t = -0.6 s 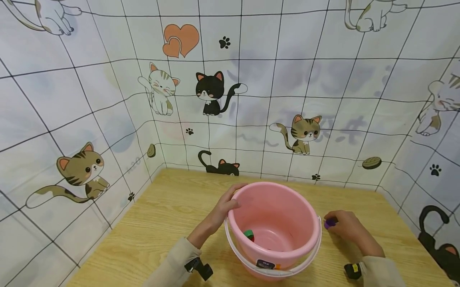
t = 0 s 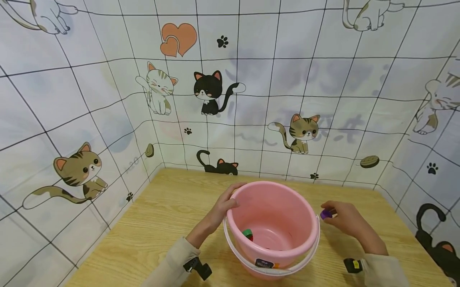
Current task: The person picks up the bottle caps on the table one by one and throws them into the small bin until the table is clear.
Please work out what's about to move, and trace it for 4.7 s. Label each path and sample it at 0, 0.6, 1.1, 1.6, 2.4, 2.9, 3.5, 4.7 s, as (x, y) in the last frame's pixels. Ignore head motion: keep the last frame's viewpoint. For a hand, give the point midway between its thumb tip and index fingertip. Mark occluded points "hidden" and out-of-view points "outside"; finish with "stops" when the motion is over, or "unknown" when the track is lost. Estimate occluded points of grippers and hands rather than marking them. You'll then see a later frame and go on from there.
purple bottle cap: (326, 214) (325, 210) (327, 206) (328, 204) (319, 188) (307, 175) (292, 166) (276, 173)
right hand: (326, 215) (324, 210) (325, 207) (326, 205) (317, 189) (305, 176) (291, 169) (275, 177)

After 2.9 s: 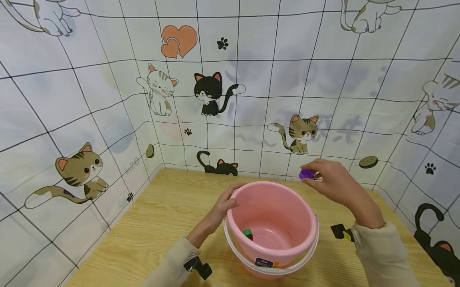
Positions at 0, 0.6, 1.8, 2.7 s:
purple bottle cap: (306, 175) (291, 166) (275, 173) (273, 176)
right hand: (304, 176) (291, 169) (275, 177) (273, 180)

